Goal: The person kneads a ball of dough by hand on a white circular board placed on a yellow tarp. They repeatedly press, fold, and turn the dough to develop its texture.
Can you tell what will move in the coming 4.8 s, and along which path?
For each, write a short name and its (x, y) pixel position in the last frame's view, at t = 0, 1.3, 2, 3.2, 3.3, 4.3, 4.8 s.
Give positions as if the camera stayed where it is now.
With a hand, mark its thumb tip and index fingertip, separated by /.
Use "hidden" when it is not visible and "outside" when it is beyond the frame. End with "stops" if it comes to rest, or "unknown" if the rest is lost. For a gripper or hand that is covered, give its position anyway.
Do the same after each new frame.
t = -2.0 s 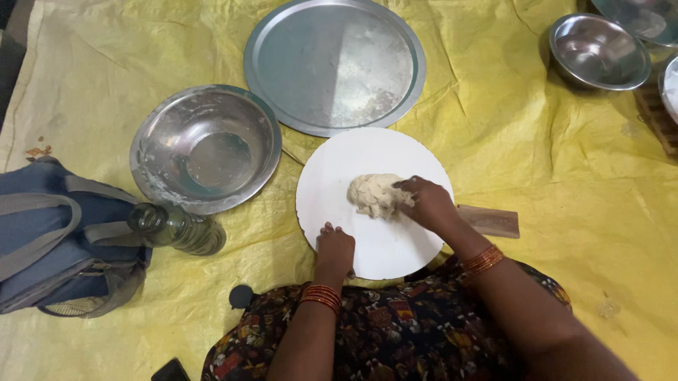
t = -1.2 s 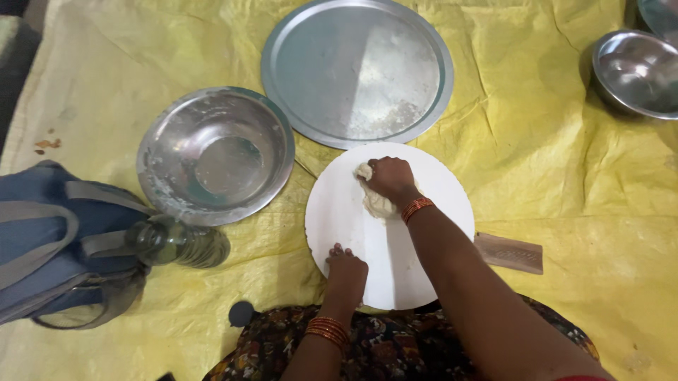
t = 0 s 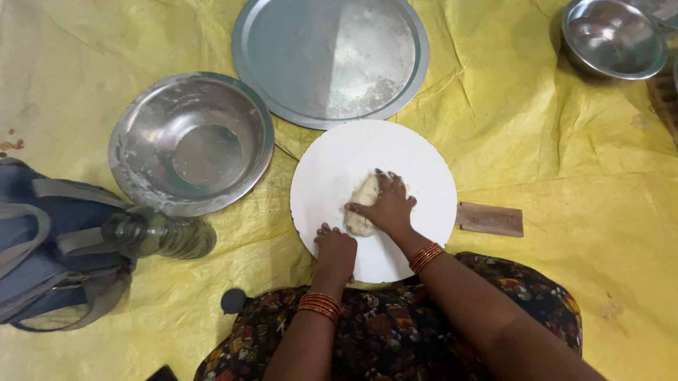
pale ball of dough: (367, 205) (375, 210) (366, 185) (380, 218) (380, 219) (365, 158) (389, 225)
right hand: (350, 211)/(380, 174) (384, 232)/(395, 189) (359, 158)/(370, 153) (424, 183)/(419, 195) (405, 186)/(402, 201) (355, 148)/(374, 142) (381, 232)/(388, 217)

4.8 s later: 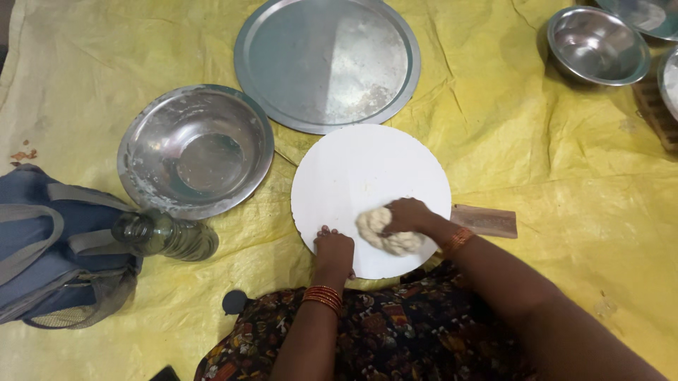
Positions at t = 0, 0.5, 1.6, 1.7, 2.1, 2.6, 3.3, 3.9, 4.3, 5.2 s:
pale ball of dough: (387, 231) (409, 192) (375, 160) (368, 165) (361, 232) (389, 172) (387, 250) (375, 205) (372, 203) (359, 202)
left hand: (342, 273)/(335, 247) (342, 253)/(338, 248) (322, 235)/(309, 221) (317, 232)/(308, 223) (319, 246)/(306, 218) (320, 249)/(306, 217) (311, 240)/(303, 223) (312, 237)/(302, 218) (381, 263)/(375, 223) (380, 263)/(370, 220)
right hand: (379, 237)/(386, 223) (404, 193)/(417, 183) (372, 163)/(375, 147) (358, 170)/(359, 161) (360, 248)/(349, 236) (399, 176)/(389, 165) (391, 262)/(374, 245) (386, 238)/(386, 234) (374, 191)/(388, 167) (350, 208)/(361, 181)

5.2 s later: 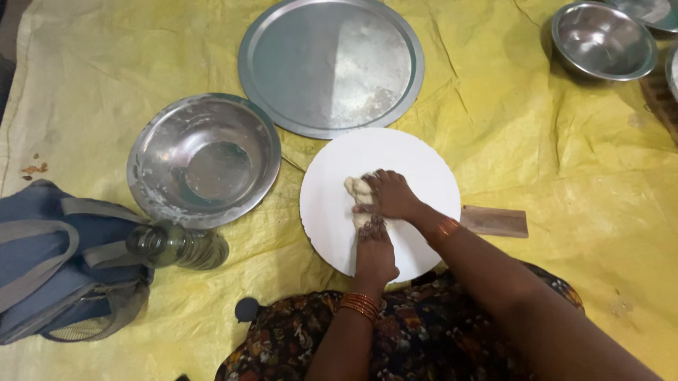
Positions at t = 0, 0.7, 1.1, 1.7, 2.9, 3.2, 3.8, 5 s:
pale ball of dough: (366, 201) (376, 212) (374, 210) (382, 215) (383, 210) (386, 207) (383, 224) (360, 229)
left hand: (388, 263)/(377, 220) (371, 233)/(366, 234) (350, 201)/(347, 201) (361, 203)/(347, 187) (400, 192)/(383, 188) (403, 232)/(380, 204) (369, 216)/(357, 219) (404, 259)/(394, 221)
right hand: (357, 208)/(367, 180) (368, 230)/(362, 185) (361, 191)/(370, 180) (391, 249)/(385, 200) (411, 269)/(415, 232) (410, 256)/(410, 236) (414, 230)/(405, 217) (404, 244)/(397, 217)

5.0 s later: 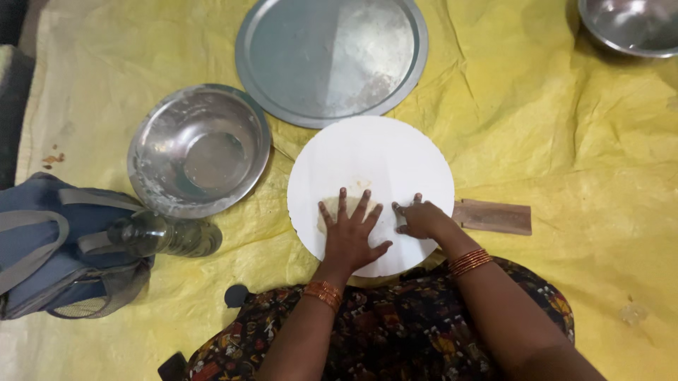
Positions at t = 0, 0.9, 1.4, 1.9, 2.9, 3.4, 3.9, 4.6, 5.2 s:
pale ball of dough: (346, 215) (355, 201) (354, 182) (361, 191) (359, 183) (357, 201) (353, 207) (376, 216) (369, 162)
left hand: (387, 246)/(379, 208) (380, 185)/(365, 185) (334, 183)/(313, 154) (362, 189)/(361, 150) (376, 156)/(363, 156) (402, 251)/(366, 189) (316, 200)/(311, 190) (350, 253)/(333, 251) (350, 252)/(330, 253)
right hand: (397, 231)/(394, 203) (396, 245)/(397, 200) (388, 238)/(391, 195) (387, 238)/(389, 196) (394, 251)/(399, 207) (392, 231)/(393, 195) (392, 190)/(394, 179) (354, 247)/(355, 223) (354, 143)/(368, 138)

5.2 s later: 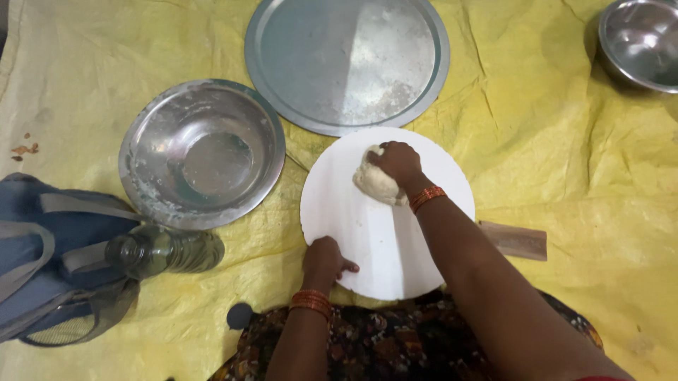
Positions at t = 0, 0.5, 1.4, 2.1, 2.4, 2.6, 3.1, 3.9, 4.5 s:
pale ball of dough: (380, 177) (387, 236) (378, 209) (423, 181) (386, 207) (392, 206) (380, 182) (390, 216) (392, 211)
left hand: (356, 269)/(335, 269) (354, 266)/(336, 264) (355, 262)/(337, 260) (357, 255)/(339, 257) (358, 255)/(340, 257) (359, 256)/(341, 258) (359, 264)/(339, 267) (365, 255)/(349, 221) (393, 269)/(381, 221)
right hand: (368, 156)/(380, 151) (379, 261)/(377, 241) (367, 211)/(370, 190) (411, 222)/(411, 194) (392, 217)/(399, 195) (359, 242)/(353, 193) (362, 170)/(374, 160) (385, 243)/(388, 231) (405, 223)/(403, 218)

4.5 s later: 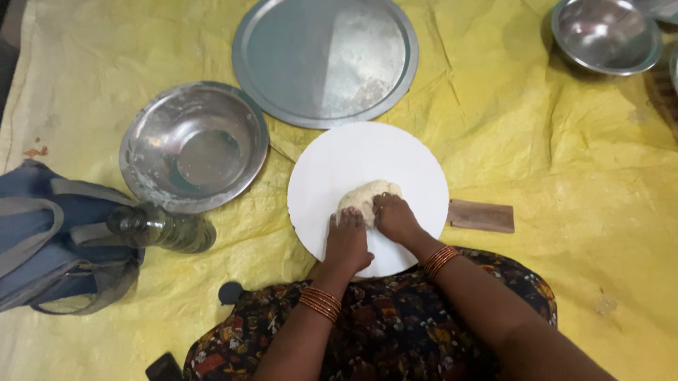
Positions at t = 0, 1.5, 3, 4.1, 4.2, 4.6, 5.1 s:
pale ball of dough: (368, 203) (368, 206) (375, 204) (382, 193) stops
left hand: (370, 257)/(357, 212) (385, 235)/(372, 199) (362, 227)/(349, 171) (299, 200)/(328, 156) (296, 199)/(326, 158) (382, 244)/(371, 175) (317, 204)/(340, 165)
right hand: (380, 214)/(378, 211) (413, 159)/(394, 150) (356, 220)/(358, 200) (362, 220)/(358, 216) (367, 207)/(362, 208) (382, 188)/(372, 210) (373, 204)/(369, 213)

